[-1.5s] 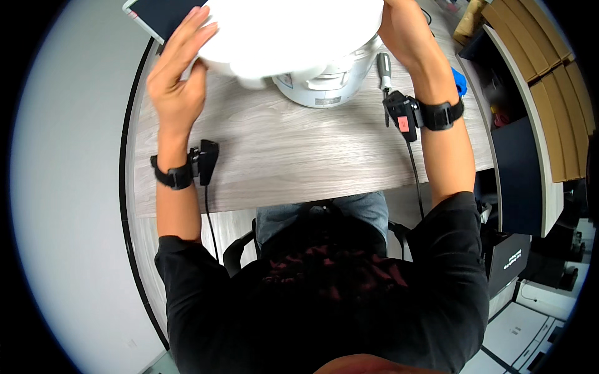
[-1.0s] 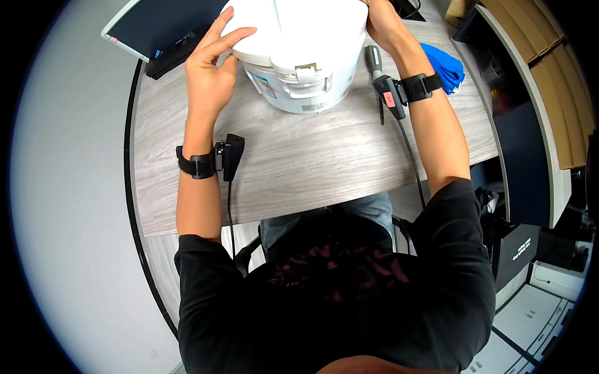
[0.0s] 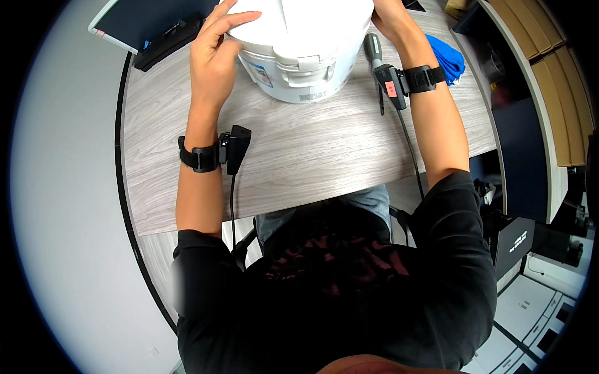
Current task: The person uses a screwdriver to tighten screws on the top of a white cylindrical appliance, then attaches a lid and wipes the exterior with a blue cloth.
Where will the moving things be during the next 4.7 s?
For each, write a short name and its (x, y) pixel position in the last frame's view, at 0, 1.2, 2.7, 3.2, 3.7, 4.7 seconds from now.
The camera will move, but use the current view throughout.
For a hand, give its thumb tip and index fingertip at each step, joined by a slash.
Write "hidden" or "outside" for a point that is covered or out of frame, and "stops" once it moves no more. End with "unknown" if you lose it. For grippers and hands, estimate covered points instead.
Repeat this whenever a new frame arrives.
white rice cooker body: (301, 70) (301, 70) (311, 69) (311, 55) (308, 59) (296, 61)
gray and white screwdriver: (376, 61) (376, 61) (376, 61) (376, 64) (386, 65) (461, 143)
left hand: (230, 42)/(253, 14) (271, 16)/outside (309, 70)/(312, 29) (328, 63)/(331, 20) (334, 66)/(336, 22) (435, 108)/(433, 100)
right hand: outside outside outside (365, 38)/(385, 20) (382, 49)/(390, 22) (476, 129)/(482, 127)

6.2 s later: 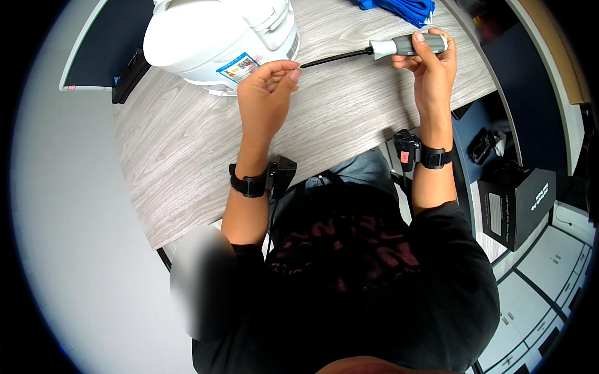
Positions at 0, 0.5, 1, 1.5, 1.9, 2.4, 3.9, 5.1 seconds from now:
gray and white screwdriver: (384, 48) (383, 52) (378, 54) (382, 52) (384, 35) (381, 34) outside (370, 2)
small metal screw: (299, 67) (300, 71) (296, 72) (291, 47) (292, 13) (286, 16) hidden hidden
left hand: (297, 72)/(296, 64) (299, 73)/(299, 65) (295, 74)/(295, 67) (296, 62)/(289, 26) (227, 56)/(215, 36) (228, 52)/(212, 30) (238, 42)/(213, 21) (236, 44)/(211, 22)
right hand: (414, 33)/(427, 29) (414, 36)/(427, 32) (406, 38)/(418, 38) (415, 47)/(409, 46) (420, 38)/(412, 38) (418, 37)/(415, 36) outside outside

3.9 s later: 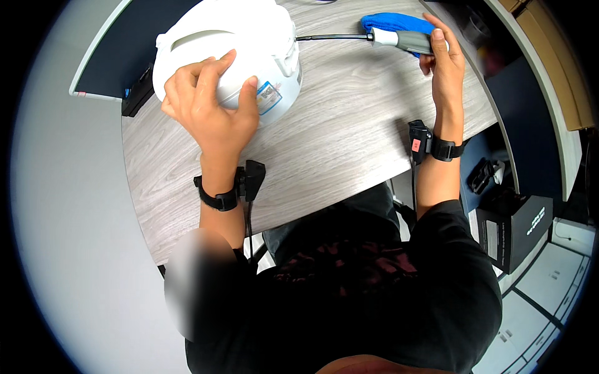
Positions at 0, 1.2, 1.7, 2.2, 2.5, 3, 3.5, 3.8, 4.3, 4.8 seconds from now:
gray and white screwdriver: (385, 37) (385, 42) (384, 42) (386, 41) (384, 41) (385, 40) (385, 40) (388, 42) (386, 42) (407, 42)
right hand: (429, 33)/(421, 19) (427, 35)/(424, 25) (430, 34)/(419, 28) (431, 35)/(426, 20) (424, 34)/(424, 22) (426, 34)/(421, 30) (429, 35)/(421, 29) (432, 39)/(422, 34) (436, 40)/(423, 36) (457, 41)/(441, 39)

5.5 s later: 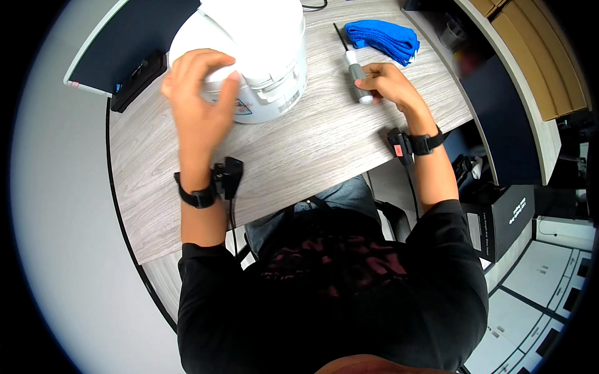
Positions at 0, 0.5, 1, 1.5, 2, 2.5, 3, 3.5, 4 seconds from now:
white rice cooker body: (258, 82) (259, 78) (246, 87) (242, 90) stops
white rice cooker lid: (236, 42) (236, 38) (228, 43) stops
gray and white screwdriver: (353, 61) (329, 60) (313, 65) stops
blue cloth: (383, 39) (383, 39) (387, 38) (345, 6) (152, 37) (150, 23) outside outside outside
left hand: (244, 80)/(230, 62) (291, 71)/(254, 43) (241, 92)/(214, 75) (251, 88)/(205, 50) (271, 77)/(214, 33) (268, 76)/(217, 34) stops
right hand: (356, 82)/(357, 77) (335, 78)/(342, 77) (364, 39)/(357, 17) (352, 11)/outside (271, 28)/(240, 21) (267, 17)/(238, 12) outside outside (313, 2)/outside

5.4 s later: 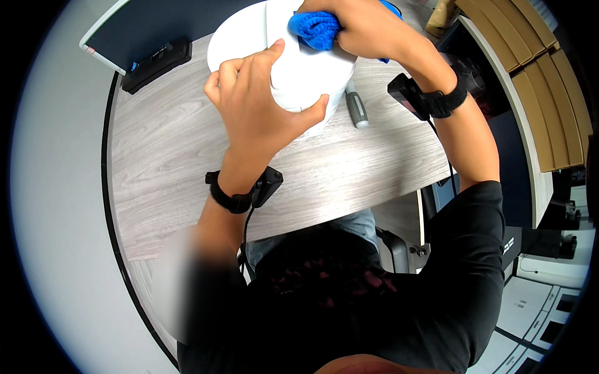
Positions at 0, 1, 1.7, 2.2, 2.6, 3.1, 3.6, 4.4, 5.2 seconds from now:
blue cloth: (323, 29) (319, 13) (347, 17) (334, 60) (331, 51) (344, 98) (326, 87) (302, 10) (349, 62)
left hand: (321, 98)/(285, 41) (319, 101)/(288, 43) (314, 97)/(279, 46) (320, 98)/(287, 40) (317, 97)/(283, 45) (318, 99)/(287, 43) (326, 102)/(265, 31) (320, 101)/(283, 42) (315, 101)/(277, 46)
right hand: (325, 28)/(304, 15) (320, 8)/(306, 2) (356, 15)/(340, 2) (342, 55)/(315, 40) (343, 47)/(317, 31) (346, 99)/(317, 85) (329, 90)/(298, 76) (311, 6)/outside (347, 62)/(323, 52)

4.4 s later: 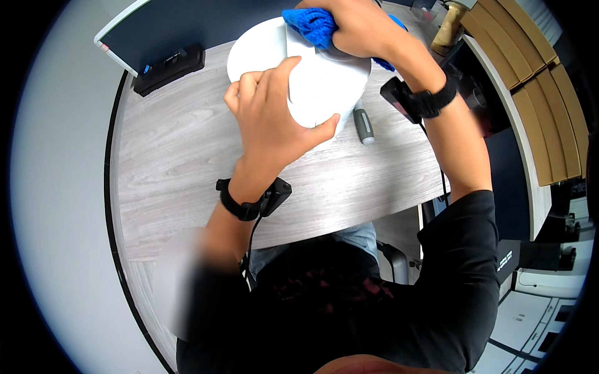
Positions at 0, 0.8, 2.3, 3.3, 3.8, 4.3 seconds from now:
white rice cooker body: (301, 119) (303, 123) (297, 145) (291, 147) (283, 148) (281, 148)
white rice cooker lid: (299, 69) (300, 70) (287, 90) (280, 93) (272, 92) (267, 91)
blue cloth: (318, 28) (360, 82) (381, 79) (380, 96) (332, 80) (346, 91)
left hand: (331, 117)/(300, 59) (327, 117)/(294, 62) (285, 154)/(307, 118) (296, 144)/(298, 114) (251, 146)/(264, 123) (320, 143)/(284, 86)
right hand: (327, 25)/(306, 11) (359, 81)/(338, 71) (389, 76)/(365, 58) (390, 104)/(360, 75) (362, 89)/(303, 61) (362, 97)/(319, 72)

